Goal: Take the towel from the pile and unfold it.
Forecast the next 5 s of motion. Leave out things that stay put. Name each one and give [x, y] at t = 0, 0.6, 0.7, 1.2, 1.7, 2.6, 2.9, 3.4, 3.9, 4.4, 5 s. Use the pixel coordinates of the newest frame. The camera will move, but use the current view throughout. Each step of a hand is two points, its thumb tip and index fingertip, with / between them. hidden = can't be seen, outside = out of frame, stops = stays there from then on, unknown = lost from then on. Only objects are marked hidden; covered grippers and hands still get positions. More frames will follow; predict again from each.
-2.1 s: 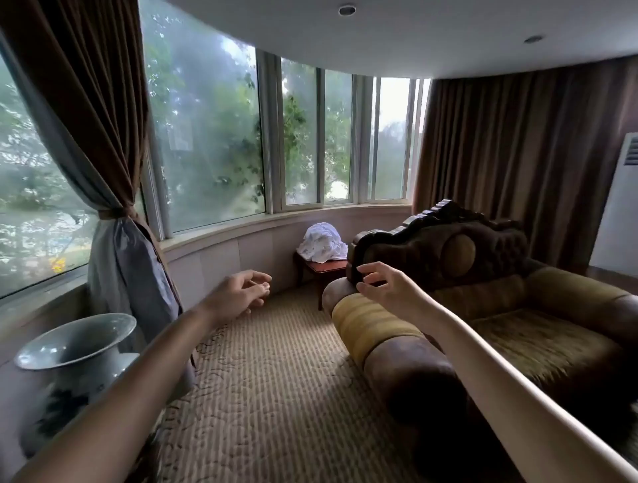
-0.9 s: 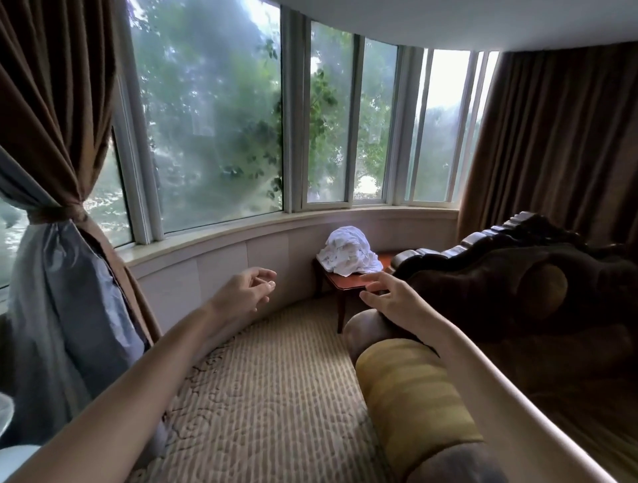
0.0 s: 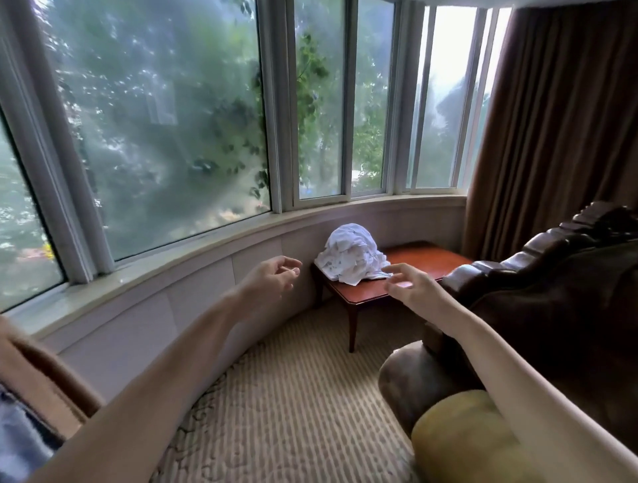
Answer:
left hand: [295, 271]/[301, 266] [292, 239]/[295, 237] [293, 229]/[296, 228] [293, 218]/[295, 218] [309, 196]/[311, 196] [358, 201]/[360, 202] [360, 203]/[363, 204] [356, 211]/[358, 213] [357, 205]/[359, 206] [348, 215]/[348, 215] [348, 226]/[347, 228]
right hand: [382, 285]/[378, 272] [344, 239]/[343, 232] [341, 229]/[340, 222] [339, 220]/[337, 217] [342, 204]/[341, 201] [389, 207]/[388, 205] [396, 210]/[396, 209] [387, 215]/[387, 214] [379, 209]/[380, 209] [374, 214]/[373, 214] [372, 224]/[370, 225]

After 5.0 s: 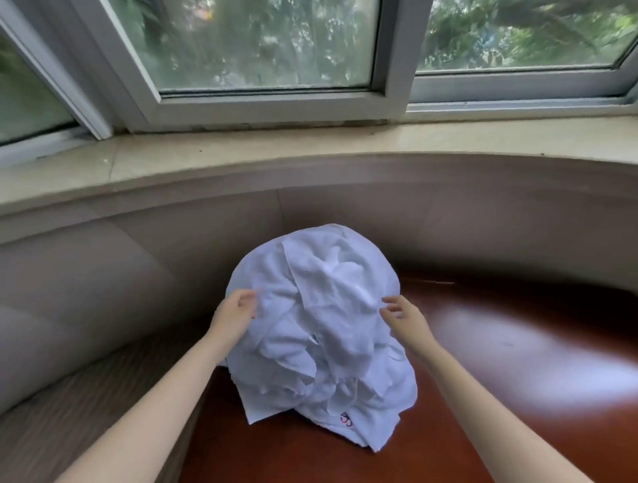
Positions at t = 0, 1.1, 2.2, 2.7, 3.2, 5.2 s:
bundle of white towels: [317, 309] [320, 316] [400, 304] [523, 365] [469, 377] [510, 378]
bundle of white towels: hidden hidden [290, 302] [290, 302] [290, 302] [331, 332]
left hand: [253, 297]/[257, 292] [271, 276]/[269, 286] [388, 274]/[398, 288] [557, 330]/[556, 349] [497, 371]/[480, 372] [290, 289]/[279, 300]
right hand: [382, 309]/[381, 299] [344, 280]/[361, 275] unknown

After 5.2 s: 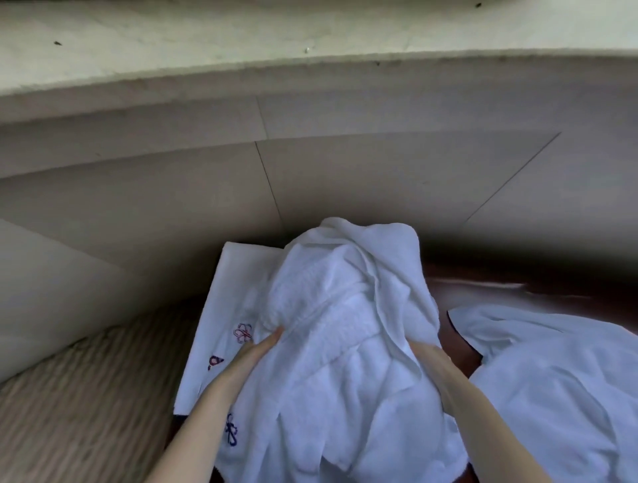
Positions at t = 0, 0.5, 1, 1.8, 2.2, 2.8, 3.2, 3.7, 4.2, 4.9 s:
bundle of white towels: [344, 354] [452, 368] [586, 386] [604, 385] [604, 385] [604, 385] [604, 385] hidden hidden hidden
bundle of white towels: hidden hidden [420, 405] [420, 405] [420, 405] [403, 404] outside outside outside outside

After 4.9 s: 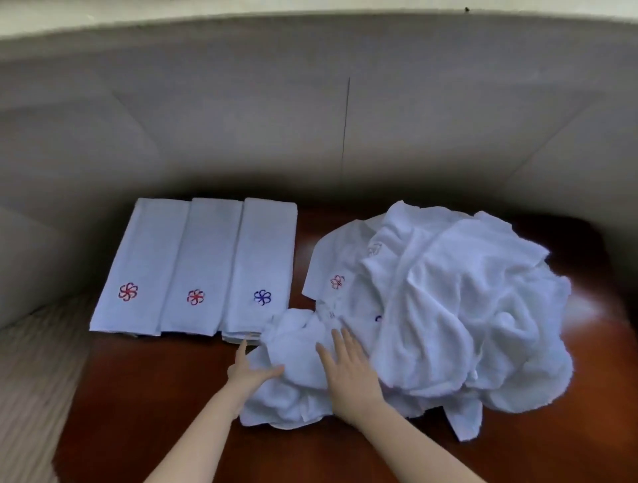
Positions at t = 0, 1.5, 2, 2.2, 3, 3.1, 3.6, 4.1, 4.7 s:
bundle of white towels: [439, 309] [432, 305] [433, 313] [433, 313] [433, 313] [438, 310] [430, 379] outside outside
white towel with red flower: hidden hidden hidden hidden [422, 300] [422, 300] [400, 330] [317, 422] [246, 407]
left hand: [286, 368]/[246, 341] [292, 292]/[286, 279] [262, 356]/[263, 339] [235, 379]/[238, 351] [366, 291]/[371, 275] [408, 294]/[411, 271] [409, 316]/[393, 322] [308, 421]/[282, 422] [193, 401]/[201, 390]
right hand: [330, 381]/[319, 334] [326, 330]/[338, 297] [324, 392]/[319, 346] [318, 411]/[316, 365] [427, 318]/[459, 298] [426, 311]/[451, 292] [419, 342]/[426, 333] [315, 437]/[321, 440] [267, 426]/[268, 418]

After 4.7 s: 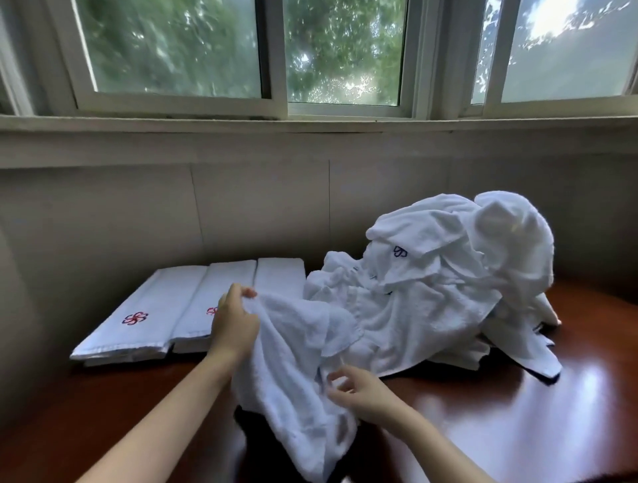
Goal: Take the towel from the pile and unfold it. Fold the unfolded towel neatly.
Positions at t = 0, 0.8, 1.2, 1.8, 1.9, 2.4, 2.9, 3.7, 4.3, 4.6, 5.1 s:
white towel with red flower: [294, 368] [283, 393] [239, 390] [255, 286] [257, 276] [279, 329] [292, 412] [279, 399] [253, 408] [218, 431] [238, 435]
left hand: [241, 319]/[255, 297] [213, 339]/[208, 327] [22, 389]/[13, 386] [19, 201]/[20, 195] [47, 197]/[5, 165] [102, 289]/[121, 275] [104, 424]/[114, 402] [242, 380]/[252, 368] [172, 394]/[153, 384] [43, 424]/[23, 422] [210, 409]/[193, 389]
right hand: [325, 393]/[324, 384] [357, 378]/[353, 374] [373, 372]/[371, 381] [406, 195]/[398, 196] [416, 181]/[408, 183] [392, 265]/[384, 270] [327, 409]/[340, 416] [312, 372]/[320, 372] [308, 384]/[329, 394] [327, 395]/[336, 403] [383, 376]/[392, 354]

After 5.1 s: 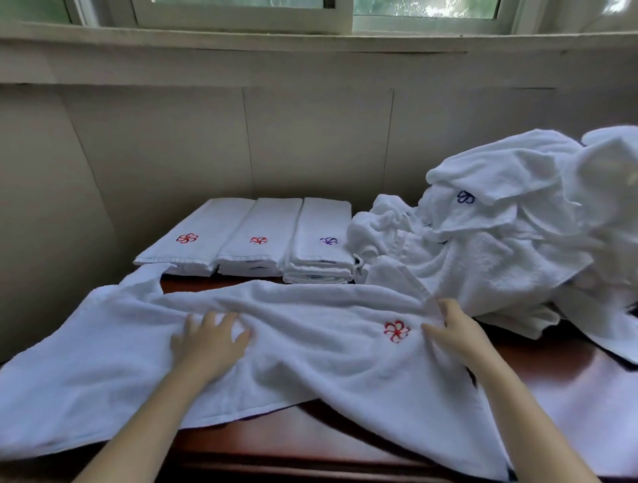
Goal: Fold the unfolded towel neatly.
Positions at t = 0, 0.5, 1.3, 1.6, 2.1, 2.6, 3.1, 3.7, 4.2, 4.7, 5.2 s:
white towel with red flower: [269, 354] [272, 352] [252, 357] [254, 329] [231, 242] [290, 326] [274, 384] [282, 386] [282, 391] [284, 388] [304, 366]
left hand: [245, 326]/[232, 307] [287, 378]/[271, 360] [276, 458]/[264, 408] [144, 359]/[153, 339] outside [192, 242]/[156, 197] [240, 340]/[232, 319] [241, 335]/[228, 317] [248, 297]/[239, 276] [231, 291]/[226, 268] [213, 269]/[210, 267]
right hand: [423, 327]/[437, 308] [434, 330]/[426, 311] [349, 356]/[354, 353] [378, 310]/[384, 303] [520, 78]/[492, 59] [409, 170]/[408, 167] [375, 328]/[375, 345] [448, 339]/[442, 336] [433, 332]/[447, 303] [430, 329]/[440, 328] [447, 292]/[456, 295]

